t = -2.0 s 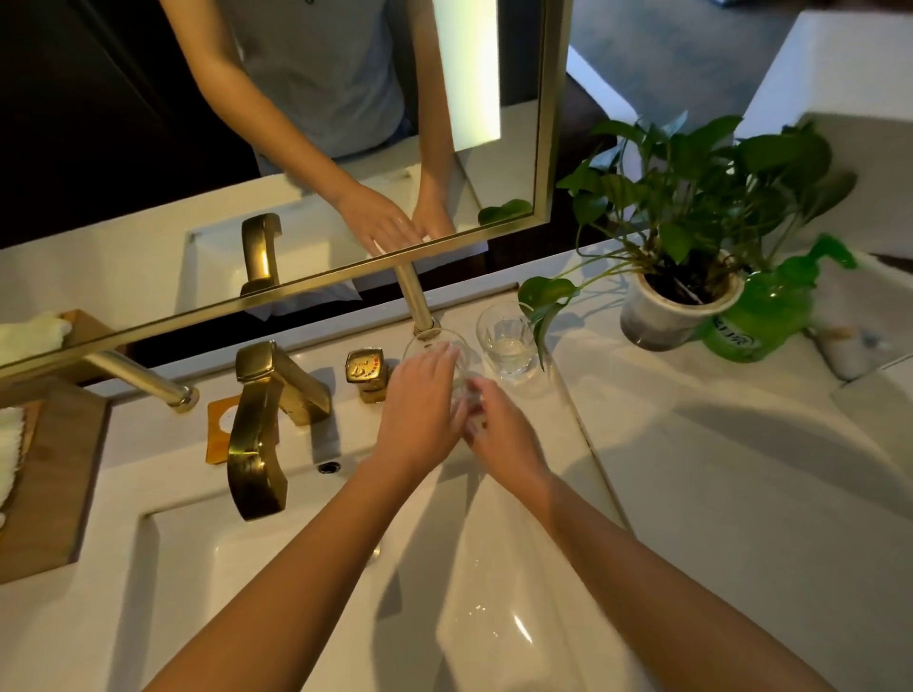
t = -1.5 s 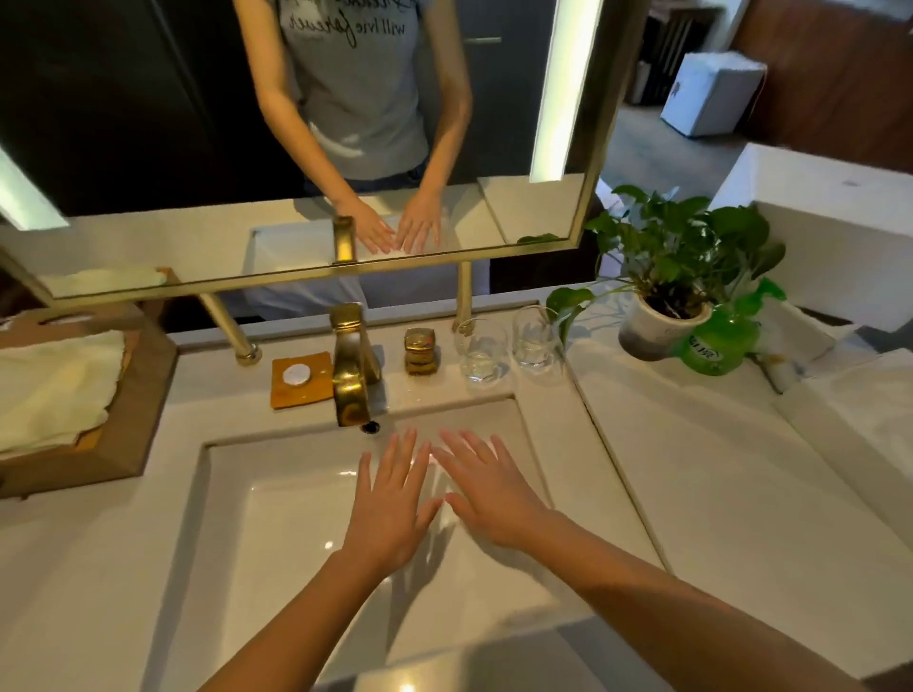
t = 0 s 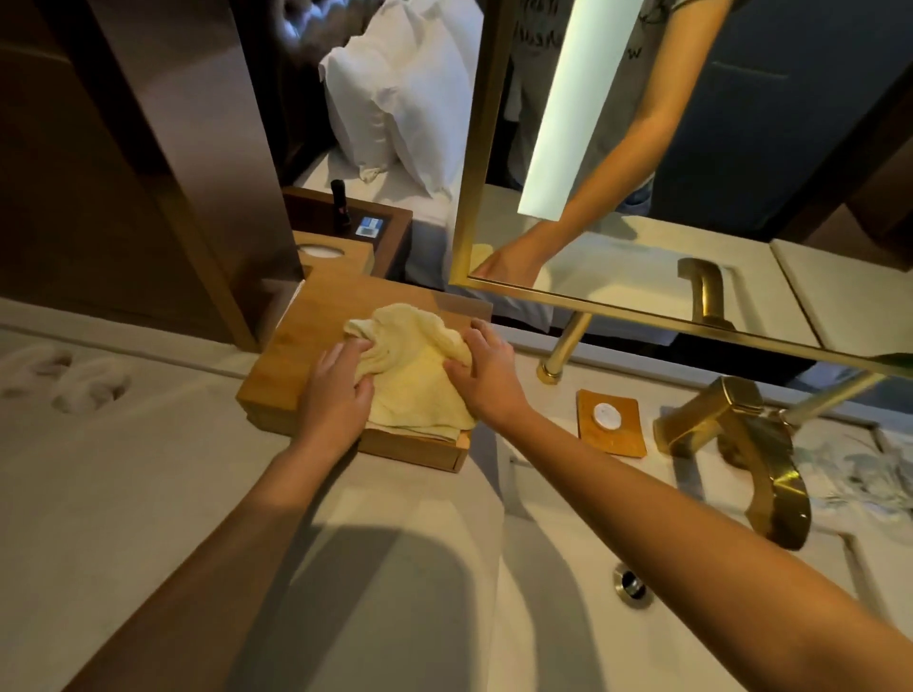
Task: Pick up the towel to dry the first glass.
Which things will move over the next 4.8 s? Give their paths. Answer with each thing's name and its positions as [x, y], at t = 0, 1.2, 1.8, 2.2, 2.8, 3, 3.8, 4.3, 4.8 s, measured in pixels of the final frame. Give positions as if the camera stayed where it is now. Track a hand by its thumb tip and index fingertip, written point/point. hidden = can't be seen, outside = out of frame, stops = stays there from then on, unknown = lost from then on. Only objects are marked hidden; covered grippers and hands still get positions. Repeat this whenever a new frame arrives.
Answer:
clear drinking glass: [845, 468] [845, 468] [845, 468] [845, 485] outside outside outside outside outside
yellow towel: [411, 370] [661, 583] [694, 577] [657, 578] [663, 617] [730, 676] [753, 611] [810, 605] [752, 542]
left hand: [366, 373]/[370, 341] [705, 591]/[731, 600] [833, 638]/[762, 575] [758, 632]/[738, 576] [765, 688]/[753, 630] outside outside outside outside
right hand: [444, 360]/[455, 339] outside [820, 515]/[861, 492] [805, 489]/[837, 481] outside/[875, 626] outside/[884, 660] outside outside outside

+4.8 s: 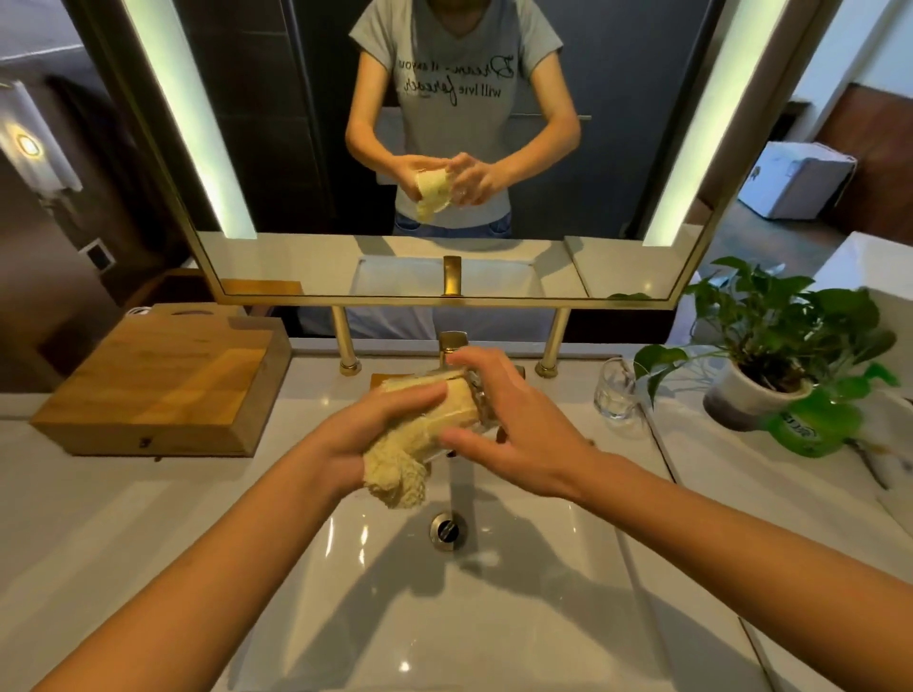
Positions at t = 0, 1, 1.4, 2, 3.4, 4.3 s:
clear drinking glass: [439, 412] [485, 431] [464, 452] [460, 494] [465, 514] [383, 489]
yellow towel: [414, 435] [401, 400] [425, 422] [412, 438] [429, 479] [359, 589]
left hand: [456, 385]/[472, 393] [453, 428]/[450, 433] [495, 472]/[454, 405] [479, 481]/[479, 441] [498, 526]/[489, 464] [361, 533]/[372, 518]
right hand: [439, 420]/[446, 359] [484, 408]/[451, 444] [464, 423]/[453, 489] [415, 439]/[455, 481] [423, 459]/[455, 502] [327, 512]/[365, 514]

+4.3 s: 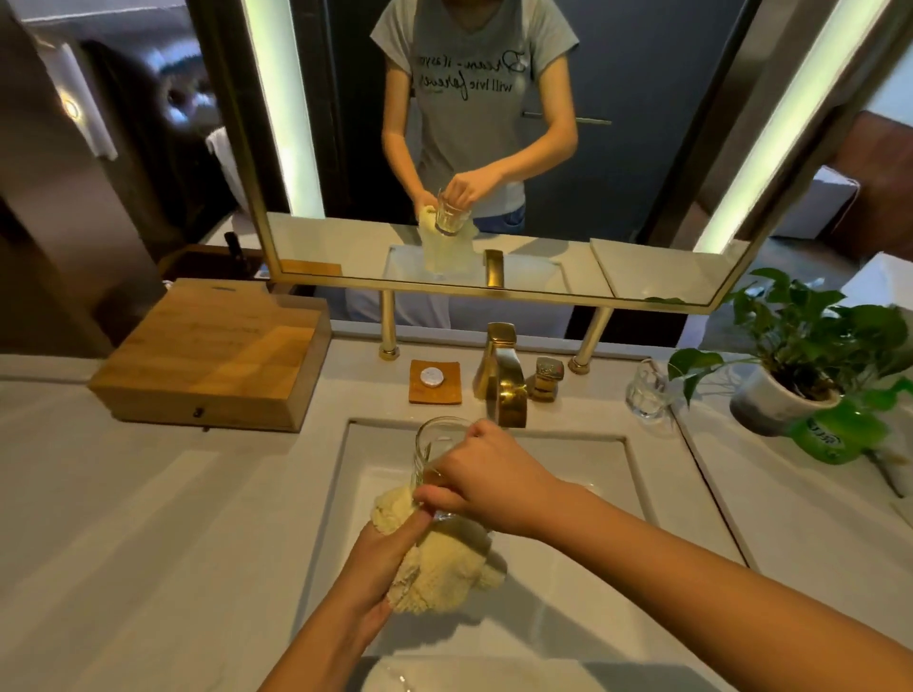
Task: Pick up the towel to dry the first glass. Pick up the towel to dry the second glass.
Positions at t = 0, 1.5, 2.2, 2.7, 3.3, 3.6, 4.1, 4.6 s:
clear drinking glass: [448, 468] [267, 473] [253, 473] stops
clear drinking glass: [648, 391] [648, 391] [648, 391] [648, 391] [648, 391] [651, 389] [624, 433] [528, 486]
yellow towel: [432, 559] [284, 568] [442, 588] [592, 550] [634, 490] [618, 457] [564, 483] [501, 504]
left hand: [433, 507]/[441, 494] [270, 523]/[296, 517] [447, 570]/[458, 551] [585, 484]/[605, 513] [640, 461]/[635, 482] [627, 432]/[605, 445] [552, 455]/[563, 459] [505, 465]/[518, 467]
right hand: [409, 484]/[437, 490] [243, 490]/[241, 481] [447, 508]/[440, 498] [585, 479]/[582, 468] [638, 416]/[652, 404] [630, 392]/[678, 388] [614, 444]/[635, 402] [537, 517]/[507, 442]

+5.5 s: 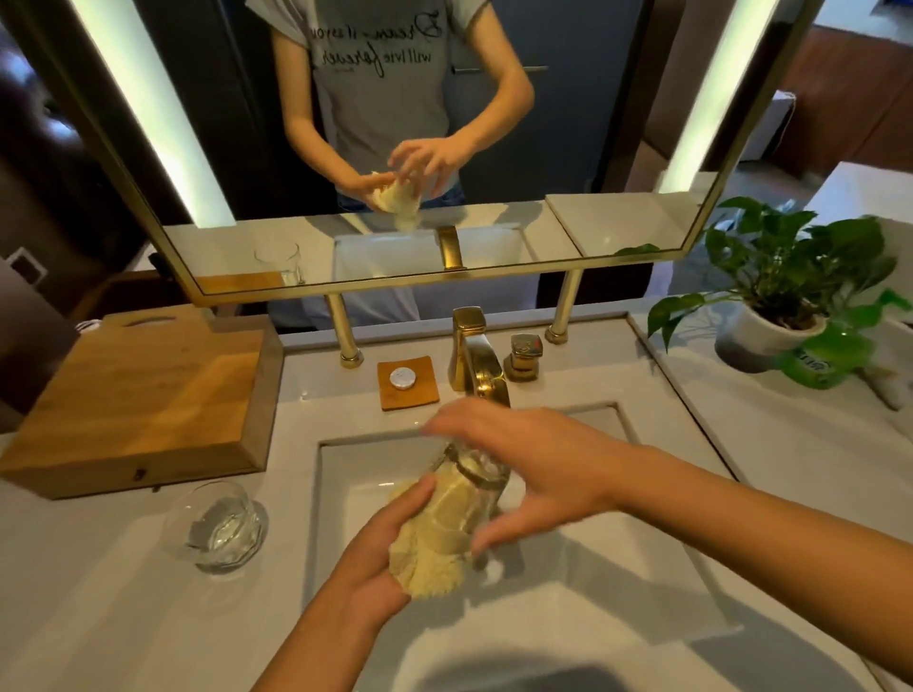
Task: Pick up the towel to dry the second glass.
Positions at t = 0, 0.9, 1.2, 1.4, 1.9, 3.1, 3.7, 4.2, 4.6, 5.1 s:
clear drinking glass: [459, 502] [462, 463] [473, 451] [467, 456] [471, 472] [434, 466] [428, 497] [409, 498] [389, 510] [382, 491]
yellow towel: [435, 535] [423, 490] [447, 480] [452, 464] [437, 447] [386, 465] [481, 568] [441, 545] [422, 584] [400, 556]
left hand: [467, 500]/[487, 477] [459, 471]/[473, 442] [447, 454]/[482, 415] [547, 515]/[537, 427] [484, 464]/[467, 462] [468, 492]/[446, 454] [459, 509]/[467, 479] [415, 503]/[443, 468] [391, 483]/[431, 489] [405, 509]/[416, 468]
right hand: [460, 534]/[418, 427] [469, 451]/[449, 397] [481, 419]/[466, 397] [470, 387]/[472, 417] [460, 484]/[431, 413] [385, 464]/[441, 487] [402, 439]/[430, 494] [388, 442]/[413, 498] [383, 460]/[397, 516] [382, 467]/[403, 514]

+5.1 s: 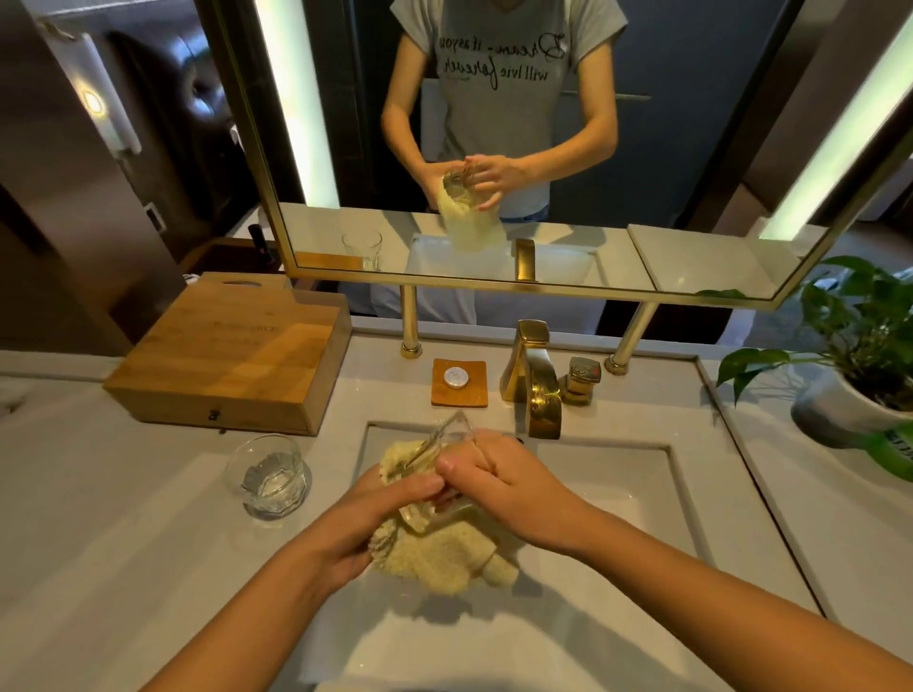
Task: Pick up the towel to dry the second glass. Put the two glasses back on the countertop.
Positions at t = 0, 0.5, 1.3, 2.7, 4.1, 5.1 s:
clear drinking glass: [435, 471] [405, 481] [234, 558] [252, 552] stops
yellow towel: [435, 539] [405, 587] [345, 651] [450, 610] [257, 357] [251, 337]
left hand: [449, 495]/[462, 462] [402, 543]/[410, 517] [335, 627]/[330, 610] [385, 595]/[429, 580] [204, 298]/[213, 311] [170, 523]/[179, 479]
right hand: [434, 451]/[446, 499] [402, 527]/[411, 511] [250, 600]/[248, 576] [478, 519]/[465, 501] [292, 300]/[299, 298] [322, 490]/[321, 437]

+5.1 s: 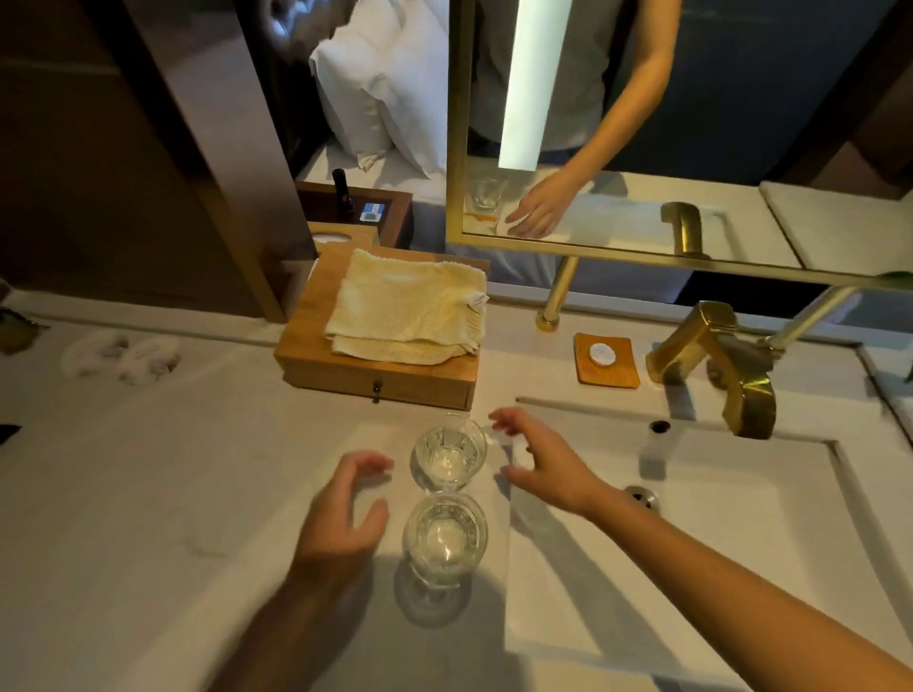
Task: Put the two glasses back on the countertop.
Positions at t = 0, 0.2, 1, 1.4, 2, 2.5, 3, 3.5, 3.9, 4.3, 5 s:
clear drinking glass: [449, 455] [449, 455] [433, 470] [322, 465] [114, 426] [126, 410] [135, 408] [141, 398] [154, 352] [122, 337] [127, 349]
clear drinking glass: [445, 539] [446, 533] [358, 549] [230, 516] [60, 444] [90, 439] [87, 454] [110, 457] [71, 440] [63, 340] [109, 346]
left hand: [388, 504]/[397, 463] [480, 565]/[439, 476] [396, 600]/[374, 514] [238, 558]/[233, 486] [26, 476]/[39, 414] [44, 462]/[64, 402] [76, 439]/[95, 404] [49, 472]/[73, 436] [53, 422]/[67, 430] [48, 322]/[16, 290] [102, 347]/[63, 308]
right hand: [499, 471]/[490, 416] [465, 491]/[460, 402] [443, 500]/[402, 446] [326, 501]/[282, 438] [111, 458]/[87, 392] [118, 445]/[96, 382] [100, 462]/[182, 373] [114, 431]/[159, 387] [136, 367]/[176, 348] [127, 350]/[148, 313] [121, 358]/[115, 316]

